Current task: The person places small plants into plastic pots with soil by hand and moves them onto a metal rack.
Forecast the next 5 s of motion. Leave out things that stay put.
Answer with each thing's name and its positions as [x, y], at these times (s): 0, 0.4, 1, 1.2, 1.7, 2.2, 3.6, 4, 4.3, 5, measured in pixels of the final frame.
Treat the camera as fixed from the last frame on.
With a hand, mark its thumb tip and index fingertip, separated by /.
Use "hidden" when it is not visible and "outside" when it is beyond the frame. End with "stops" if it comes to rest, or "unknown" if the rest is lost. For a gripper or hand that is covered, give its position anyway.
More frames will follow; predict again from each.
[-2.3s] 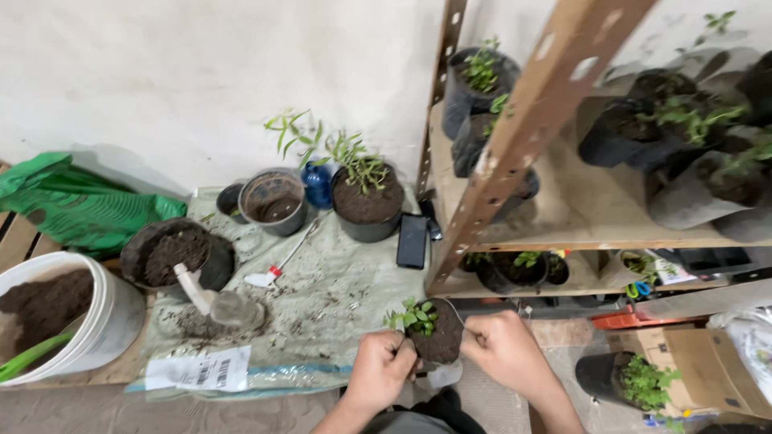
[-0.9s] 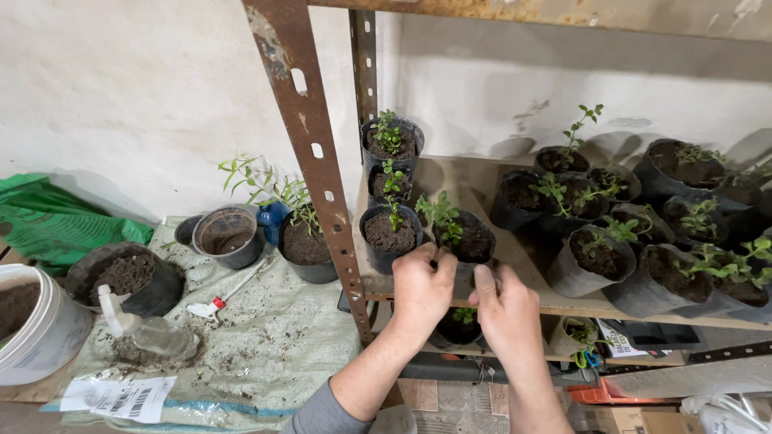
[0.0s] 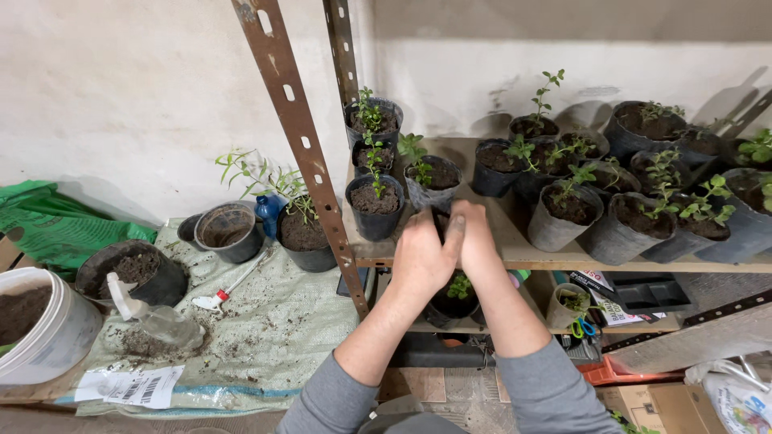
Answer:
black plastic pot with trailing seedling: [496, 166] [496, 166] [496, 166] [496, 166] [496, 166] [500, 178] [252, 345] [245, 346] [239, 350] [233, 346]
left hand: [462, 219]/[434, 217] [476, 177]/[430, 182] [473, 185]/[454, 190] [486, 179]/[471, 186] [511, 148]/[497, 173] [483, 177]/[485, 192] [233, 365]/[223, 384] [226, 360]/[223, 378] [228, 363]/[227, 378] [232, 364]/[232, 386]
right hand: [446, 218]/[461, 216] [448, 168]/[457, 171] [456, 190]/[459, 209] [493, 190]/[480, 214] [520, 165]/[489, 190] [507, 189]/[488, 203] [253, 372]/[237, 404] [249, 373]/[246, 396] [246, 375]/[245, 399] [264, 365]/[260, 385]

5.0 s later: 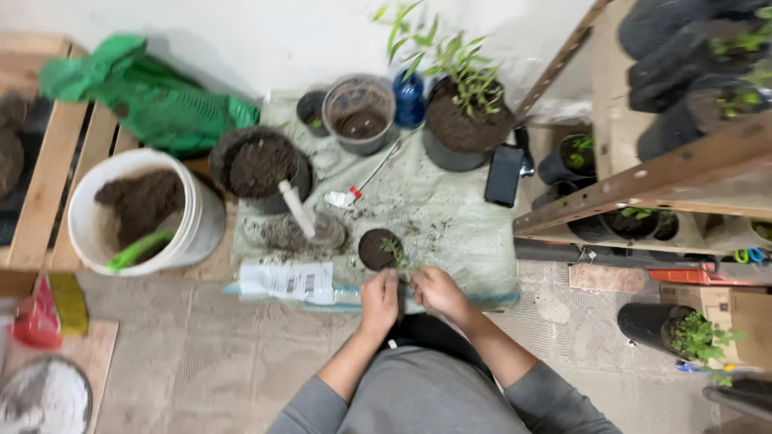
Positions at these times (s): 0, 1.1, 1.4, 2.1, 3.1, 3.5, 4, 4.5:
gray plastic pot with small seedling: outside outside outside outside [712, 301] [476, 280] [430, 259] [421, 254]
left hand: [391, 271]/[391, 290] [531, 292]/[504, 305] [723, 299]/[672, 308] outside [660, 299]/[638, 324] [459, 295]/[460, 315] [419, 276]/[425, 289] [417, 269]/[422, 283]
right hand: [413, 270]/[410, 287] [589, 301]/[560, 320] outside/[768, 332] outside [731, 330]/[726, 375] [501, 296]/[500, 324] [450, 265]/[453, 279] [438, 254]/[440, 264]

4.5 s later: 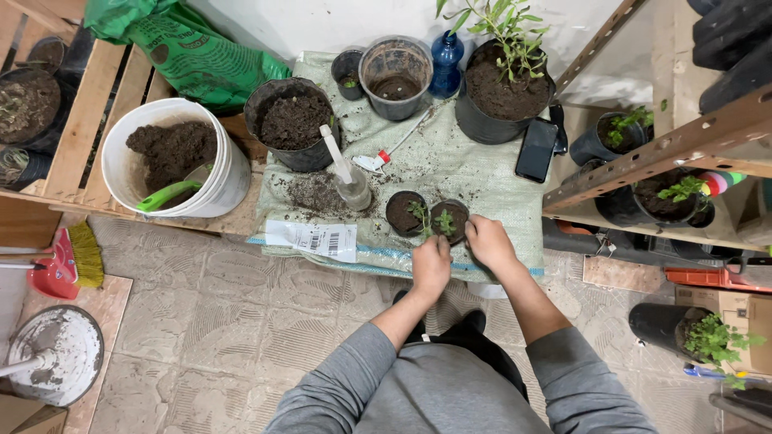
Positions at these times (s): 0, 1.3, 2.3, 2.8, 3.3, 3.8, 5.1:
black plastic pot with thin seedling: outside outside outside outside outside outside [425, 170]
left hand: [444, 236]/[448, 251] outside outside outside outside [756, 251]/[737, 284] [415, 184]/[407, 193]
right hand: [467, 223]/[467, 234] outside outside outside outside outside [441, 180]/[447, 190]

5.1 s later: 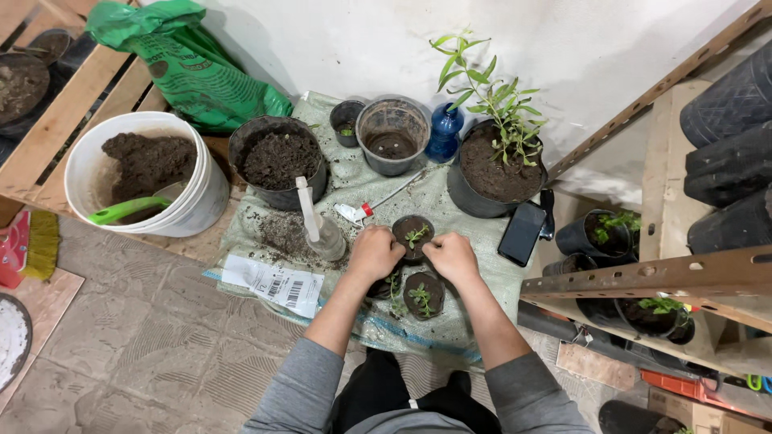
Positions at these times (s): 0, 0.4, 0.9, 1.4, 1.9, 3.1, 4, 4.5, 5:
dark plastic pot with tall seedling: outside outside outside outside outside outside outside outside [589, 381]
left hand: [400, 248]/[390, 256] [402, 252]/[388, 251] [536, 313]/[509, 308] [766, 423]/[723, 401] outside outside outside outside [561, 412]/outside
right hand: [428, 248]/[432, 259] [428, 257]/[430, 261] [515, 313]/[499, 310] outside/[739, 418] outside outside outside outside [623, 388]/[641, 417]

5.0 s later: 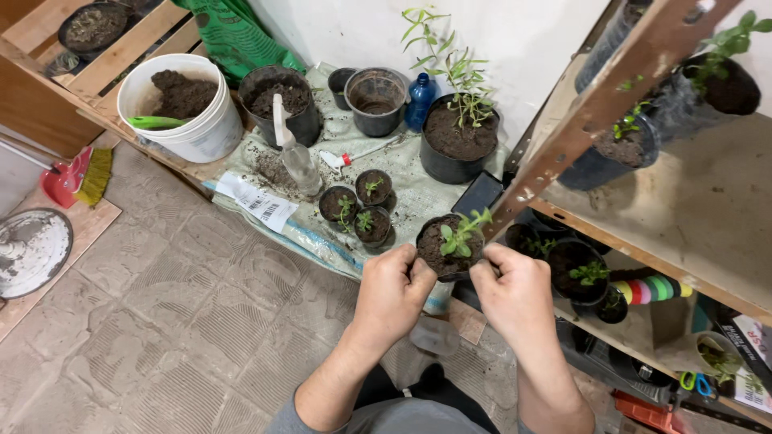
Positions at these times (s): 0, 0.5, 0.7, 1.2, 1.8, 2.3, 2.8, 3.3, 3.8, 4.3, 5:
dark plastic pot with tall seedling: [450, 247] [409, 190] [413, 196] [408, 206] stops
left hand: [420, 262]/[410, 282] [392, 200]/[382, 211] [393, 198]/[385, 210] [392, 208]/[385, 216] [391, 208]/[384, 214] [421, 208]/[415, 212] [473, 226]/[455, 243] [547, 268]/[515, 281] outside/[741, 360] outside outside
right hand: [484, 266]/[491, 287] [435, 209]/[434, 222] [432, 216]/[429, 223] [425, 221]/[421, 225] [418, 218]/[414, 222] [432, 221]/[426, 225] [495, 225]/[485, 218] [607, 293]/[583, 283] outside outside outside

